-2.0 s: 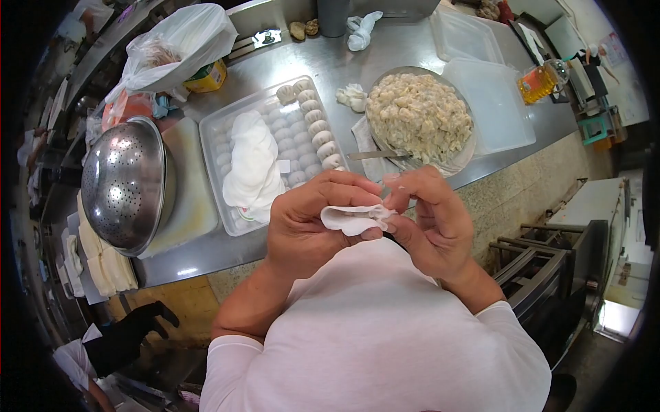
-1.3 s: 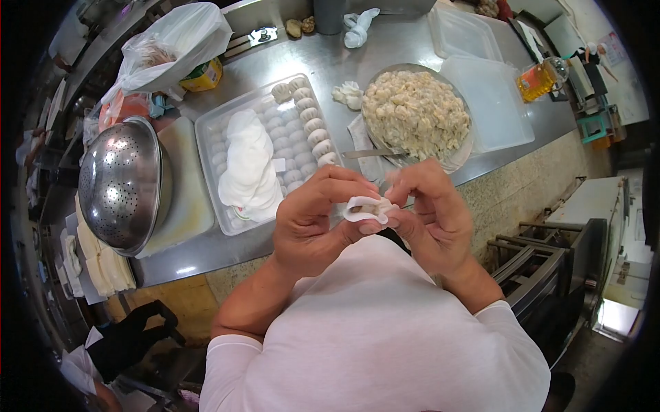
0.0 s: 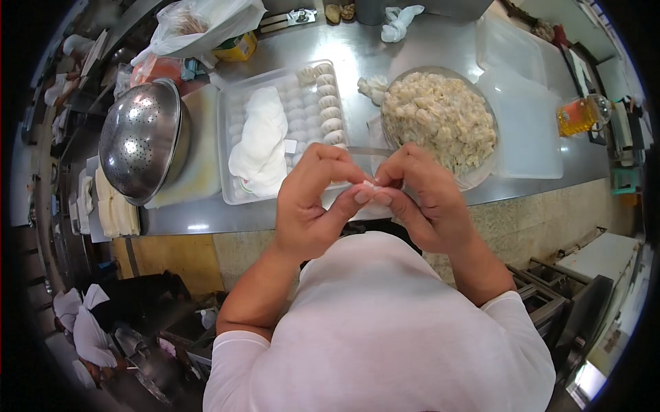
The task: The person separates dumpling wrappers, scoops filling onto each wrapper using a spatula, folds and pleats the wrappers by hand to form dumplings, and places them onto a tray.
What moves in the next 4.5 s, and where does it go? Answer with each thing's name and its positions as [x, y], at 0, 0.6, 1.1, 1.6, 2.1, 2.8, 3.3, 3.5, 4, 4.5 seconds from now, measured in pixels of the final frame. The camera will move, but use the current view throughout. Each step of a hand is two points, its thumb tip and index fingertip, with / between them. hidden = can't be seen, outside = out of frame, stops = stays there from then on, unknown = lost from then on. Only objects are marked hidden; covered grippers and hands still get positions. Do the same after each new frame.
white pleated dumpling: [370, 198] [288, 165] [290, 103] [308, 85] stops
white dumpling wrapper: hidden hidden hidden hidden hidden hidden hidden [249, 151] [262, 113] [326, 122]
left hand: [371, 189]/[365, 167] [276, 176]/[289, 147] [290, 108]/[284, 90] [307, 88]/[309, 74] [284, 82]/[269, 69] [208, 181]/[206, 178] [207, 176]/[206, 174] [205, 177]/[205, 174] [205, 169]/[205, 164] [317, 118]/[328, 103]
right hand: [380, 196]/[382, 178] [291, 161]/[305, 172] [335, 153]/[335, 155] [367, 166]/[367, 165] [311, 127]/[318, 118] [256, 159]/[259, 146] [253, 154]/[254, 147] [256, 140]/[252, 136] [276, 95]/[264, 94] [360, 105]/[345, 88]

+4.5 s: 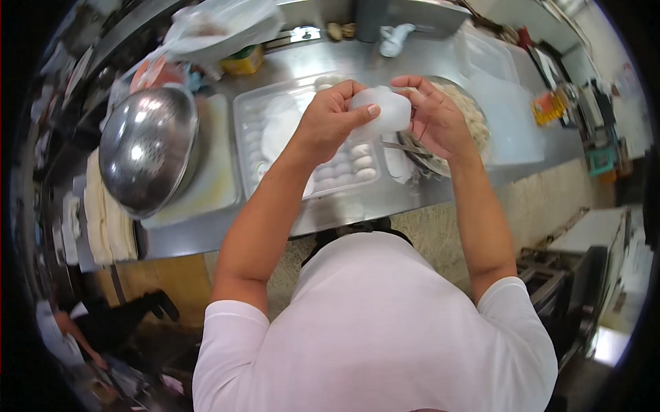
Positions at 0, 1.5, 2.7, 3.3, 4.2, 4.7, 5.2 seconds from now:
white dumpling wrapper: [379, 111] [465, 189] [472, 186] [473, 186] [477, 192] [452, 156] [409, 162]
flat metal spatula: [402, 147] [444, 169] [452, 173] [454, 186] [465, 186] hidden hidden
left hand: [378, 106]/[379, 97] [415, 166]/[429, 163] [426, 171]/[437, 169] [433, 193]/[446, 186] [439, 185]/[458, 179] [444, 139]/[447, 147] [425, 189]/[417, 149]
right hand: [410, 96]/[392, 85] [484, 176]/[469, 169] [489, 176]/[476, 170] [490, 178]/[476, 171] [494, 180]/[479, 175] [458, 160]/[450, 144] [436, 175]/[438, 128]

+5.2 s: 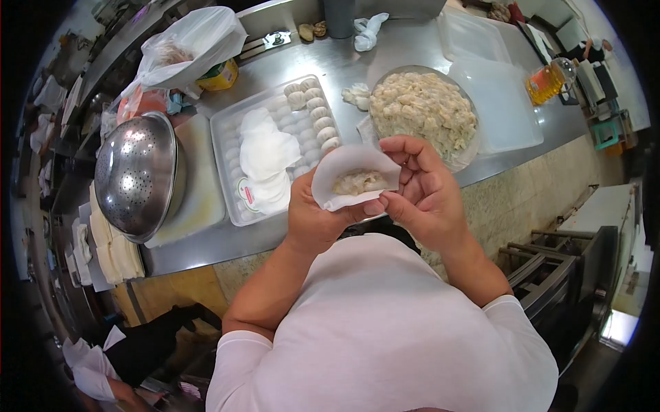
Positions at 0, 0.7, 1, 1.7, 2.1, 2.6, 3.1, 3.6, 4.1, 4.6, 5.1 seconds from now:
white dumpling wrapper: [356, 179] [290, 206] [270, 218] [249, 224] [260, 204] [289, 175] [292, 169] [285, 184] [290, 190] [300, 158] [308, 150]
left hand: [377, 207]/[368, 162] [321, 218]/[310, 183] [302, 236]/[285, 199] [281, 242]/[263, 209] [280, 216]/[261, 184] [306, 191]/[293, 158] [297, 177]/[284, 153] [286, 185]/[272, 168] [287, 188]/[276, 176] [287, 149]/[304, 140] [309, 151]/[309, 132]
right hand: [385, 193]/[388, 136] [328, 196]/[327, 186] [301, 214]/[298, 200] [276, 222]/[267, 213] [288, 206]/[278, 193] [304, 174]/[300, 158] [303, 173]/[303, 157] [291, 185]/[293, 171] [297, 187]/[295, 173] [311, 156]/[310, 144] [316, 134]/[324, 145]

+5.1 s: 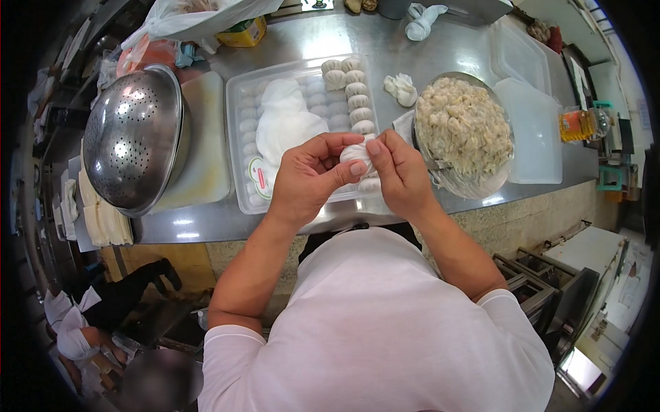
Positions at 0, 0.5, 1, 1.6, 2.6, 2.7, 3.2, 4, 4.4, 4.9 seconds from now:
white dumpling wrapper: [356, 160] [352, 142] [342, 124] [316, 73] [340, 91] [342, 89] [339, 89] stops
left hand: [361, 165]/[360, 137] [356, 149]/[356, 121] [353, 131]/[347, 102] [328, 79]/[318, 58] [337, 94]/[346, 79] [339, 96]/[344, 78] [341, 96]/[339, 74] [234, 135]/[224, 131] [233, 159]/[226, 154] [235, 160]/[230, 154]
right hand: [371, 143]/[373, 155] [369, 124]/[365, 141] [358, 106]/[354, 120] [350, 56]/[350, 60] [352, 84]/[365, 41] [352, 84]/[366, 42] [358, 78]/[374, 43] [303, 116]/[304, 93] [289, 148]/[294, 139] [292, 148]/[294, 140]

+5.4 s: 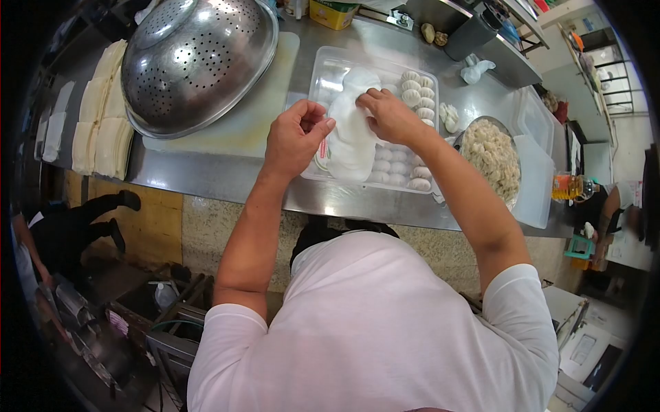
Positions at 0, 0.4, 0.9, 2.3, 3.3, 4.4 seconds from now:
white dumpling wrapper: [353, 115] [354, 113] [357, 120] [377, 132] [489, 245] [487, 232]
flat metal spatula: [465, 175] [465, 175] [465, 175] [465, 175] [492, 194] [487, 200]
left hand: [332, 121]/[322, 113] [337, 120]/[330, 115] [345, 111]/[341, 103] [370, 121]/[372, 108] [479, 190]/[482, 187] [473, 191]/[480, 189]
right hand: [373, 115]/[359, 100] [370, 114]/[371, 100] [376, 116]/[372, 104] [391, 134]/[388, 123] [505, 246]/[496, 234] [504, 229]/[493, 219]

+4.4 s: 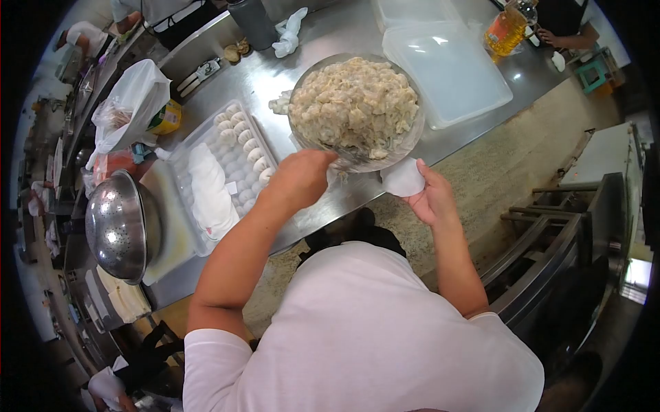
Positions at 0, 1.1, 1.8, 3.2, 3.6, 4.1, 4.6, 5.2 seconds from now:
white dumpling wrapper: [402, 178] [406, 173] [409, 170] [317, 172] [239, 212] [213, 238] [214, 252] [220, 242]
flat metal spatula: [348, 158] [367, 165] [363, 150] hidden hidden [240, 183] stops
left hand: [311, 170]/[333, 153] [326, 174]/[347, 157] [329, 156]/[345, 143] [295, 169]/[309, 165] [252, 238]/[253, 207] [234, 247]/[218, 220] [240, 258]/[222, 227] [243, 254]/[229, 230]
right hand: [421, 158]/[402, 157] [424, 153]/[407, 149] [423, 152]/[409, 149] [324, 184]/[321, 164] [259, 236]/[251, 187] [248, 241]/[243, 206] [235, 244]/[232, 232] [240, 245]/[233, 233]

